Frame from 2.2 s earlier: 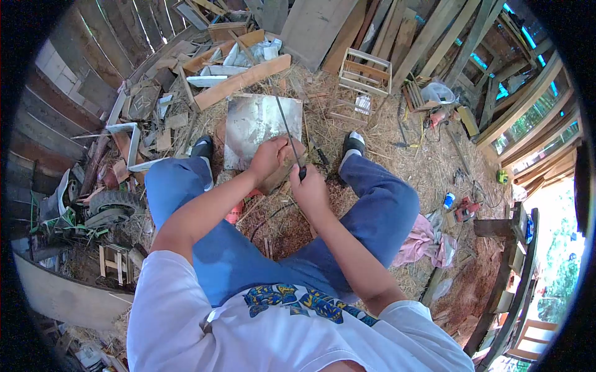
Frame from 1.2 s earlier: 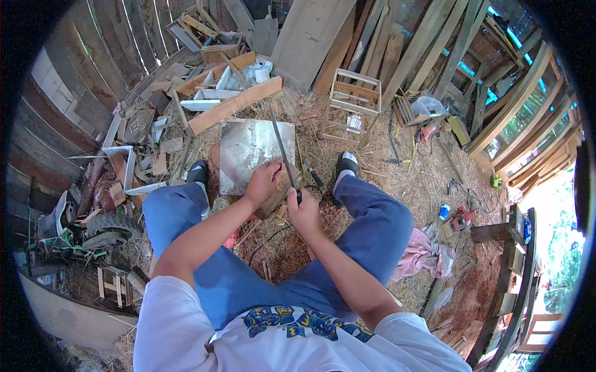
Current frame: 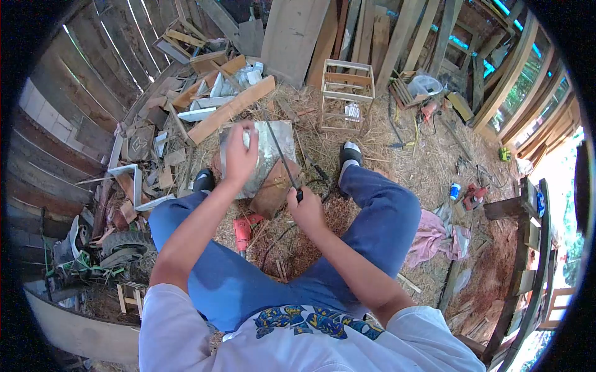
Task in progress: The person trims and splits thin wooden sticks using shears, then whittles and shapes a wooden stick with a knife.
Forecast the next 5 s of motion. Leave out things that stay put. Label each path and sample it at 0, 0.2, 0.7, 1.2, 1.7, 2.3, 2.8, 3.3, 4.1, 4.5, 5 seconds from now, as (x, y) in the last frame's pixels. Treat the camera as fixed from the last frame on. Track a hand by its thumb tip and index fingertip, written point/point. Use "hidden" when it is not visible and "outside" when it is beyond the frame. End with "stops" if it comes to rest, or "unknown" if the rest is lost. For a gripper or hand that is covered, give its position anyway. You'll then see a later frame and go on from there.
thin pale wooden stick: hidden hidden hidden (272, 166) (270, 166) (270, 166) (272, 166) (273, 166) (274, 167) (286, 183) hidden
left hand: (254, 131)/(253, 129) (269, 96)/(267, 92) (276, 165)/(274, 158) (274, 167)/(277, 160) (270, 168)/(275, 161) (270, 168)/(275, 162) (272, 168)/(277, 161) (274, 165)/(276, 161) (278, 168)/(277, 162) (265, 162)/(260, 149) (332, 118)/(322, 106)

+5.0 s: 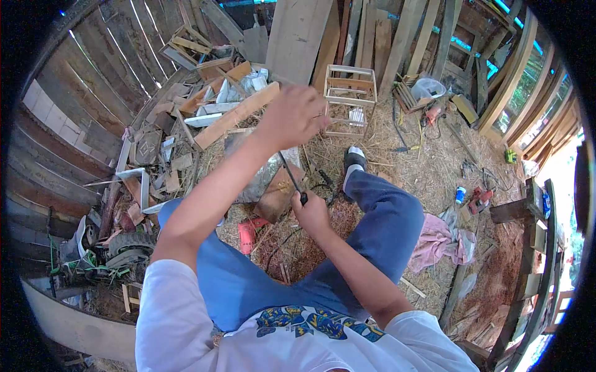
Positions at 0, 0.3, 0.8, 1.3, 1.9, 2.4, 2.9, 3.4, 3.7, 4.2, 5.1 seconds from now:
long dark machete with black handle: (286, 166) (293, 168) (283, 172) (286, 172) (287, 175) (282, 172) (277, 170) (281, 171) (279, 177) (273, 180) (274, 184)
left hand: (329, 122)/(319, 110) (337, 135)/(335, 118) (333, 117)/(330, 95) (332, 112)/(333, 94) (316, 151)/(315, 140) (320, 118)/(324, 110) (312, 104)/(315, 93) (320, 106)/(326, 97) (312, 124)/(315, 115) (268, 129)/(268, 128) (286, 139)/(286, 142)
right hand: (296, 193)/(303, 202) (300, 192)/(306, 198) (295, 197)/(302, 203) (295, 198)/(303, 202) (295, 198)/(305, 204) (292, 196)/(300, 201) (287, 199)/(297, 203) (294, 196)/(302, 203) (290, 204)/(301, 208) stops

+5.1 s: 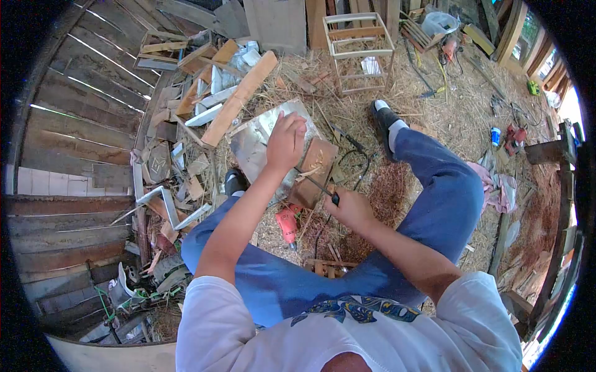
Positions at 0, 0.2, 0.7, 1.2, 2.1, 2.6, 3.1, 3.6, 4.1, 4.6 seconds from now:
long dark machete with black handle: (304, 176) (308, 173) (298, 170) (291, 157) (232, 143) (238, 143) (252, 133) (289, 81) (298, 117) (295, 105)
thin pale wooden stick: (308, 173) (308, 173) (307, 176) (289, 176) (213, 154) (221, 151) (230, 163) (209, 193) (206, 184) (219, 169)
left hand: (304, 124)/(304, 126) (307, 125)/(308, 125) (273, 132)/(275, 148) (279, 184)/(287, 194) (215, 162)/(223, 173) (218, 161)/(230, 173) (224, 179)/(233, 192) (209, 202)/(214, 215) (209, 188)/(216, 194) (218, 166)/(227, 173)
right hand: (327, 198)/(338, 198) (329, 194)/(340, 196) (329, 200)/(340, 199) (329, 186)/(340, 176) (266, 143)/(278, 128) (270, 136)/(276, 117) (288, 123)/(295, 109) (314, 93)/(325, 84) (320, 123)/(330, 111) (312, 119)/(322, 111)

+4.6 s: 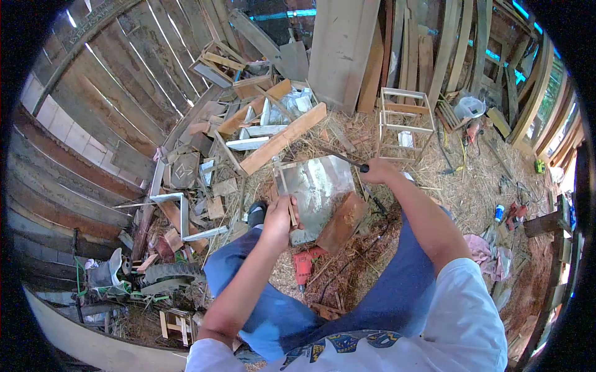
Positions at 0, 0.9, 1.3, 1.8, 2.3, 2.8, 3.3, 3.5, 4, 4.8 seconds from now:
long dark machete with black handle: (346, 160) (325, 142) (325, 150) stops
thin pale wooden stick: (287, 195) (296, 110) (300, 110) (304, 114) (307, 120) (311, 140) (324, 185) (338, 181) (338, 196) (282, 149)
thin wooden splinter strip: (308, 82) (308, 82) (308, 82) (308, 90) (337, 136) (361, 182) stops
small knife with shiny blade: (375, 200) (375, 200) (375, 200) (375, 200) (375, 200) (375, 200) (375, 200) (373, 198) (377, 203) (345, 140)
left hand: (287, 193)/(293, 201) (297, 126)/(300, 132) (297, 123)/(301, 128) (303, 119)/(307, 121) (305, 126)/(310, 127) (309, 147)/(314, 151) (322, 192)/(328, 195) (337, 190)/(341, 193) (338, 210)/(339, 215) (281, 150)/(287, 150)
right hand: (362, 176)/(370, 171) (341, 152)/(343, 145) (325, 114)/(328, 115) (316, 104)/(320, 104) (339, 148)/(341, 147) (366, 177)/(368, 175) (376, 205)/(376, 203) (376, 209)/(376, 205) (374, 214)/(372, 208) (348, 146)/(352, 145)

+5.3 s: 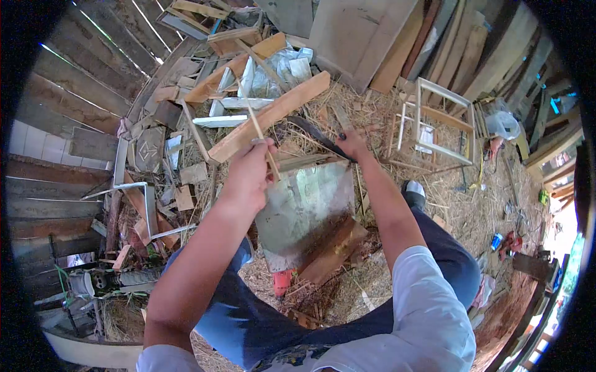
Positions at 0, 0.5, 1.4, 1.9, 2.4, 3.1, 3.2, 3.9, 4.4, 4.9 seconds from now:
thin pale wooden stick: (264, 142) (258, 128) (260, 155) (236, 185) (290, 340) outside outside outside outside outside
small knife with shiny blade: (343, 123) (317, 133) (349, 119) (343, 198) (361, 227) outside outside outside outside outside
slender pale wood strip: hidden hidden (343, 112) (338, 201) (364, 271) hidden hidden hidden hidden hidden
left hand: (263, 143)/(271, 144) (259, 139)/(266, 142) (260, 163)/(268, 164) (236, 190)/(246, 190) (285, 348)/(299, 344) outside outside outside outside outside
right hand: (337, 138)/(343, 137) (325, 145)/(328, 143) (345, 130)/(350, 131) (335, 206)/(339, 205) (373, 255)/(363, 253) outside outside outside outside outside

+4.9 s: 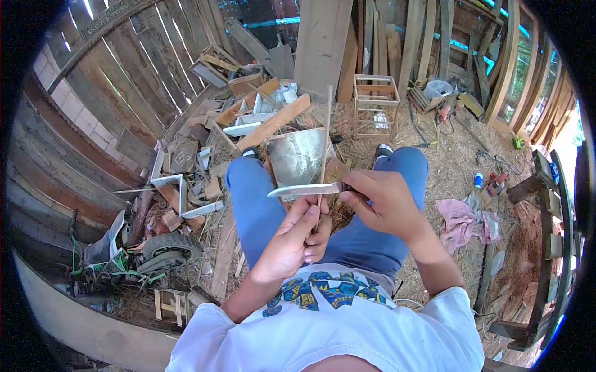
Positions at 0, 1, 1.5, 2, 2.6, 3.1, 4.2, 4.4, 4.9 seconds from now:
thin pale wooden stick: (323, 167) (321, 175) (322, 187) (310, 177) (309, 179) (313, 178) (317, 187) (313, 175) (323, 184)
small knife with shiny blade: (319, 189) (309, 208) (375, 116) (302, 201) (340, 141) (309, 186) (369, 106) (316, 180) (363, 110)
left hand: (315, 204)/(327, 211) (311, 216)/(321, 231) (313, 228)/(319, 242) (305, 211)/(313, 224) (305, 216)/(310, 227) (308, 218)/(317, 227) (309, 219)/(315, 233) (305, 210)/(314, 223) (312, 224)/(320, 235)
right hand: (347, 195)/(348, 185) (331, 211)/(344, 199) (380, 126)/(388, 130) (324, 205)/(338, 197) (355, 152)/(364, 150) (333, 184)/(345, 182) (380, 126)/(387, 131) (337, 182)/(351, 181) (368, 133)/(377, 136)

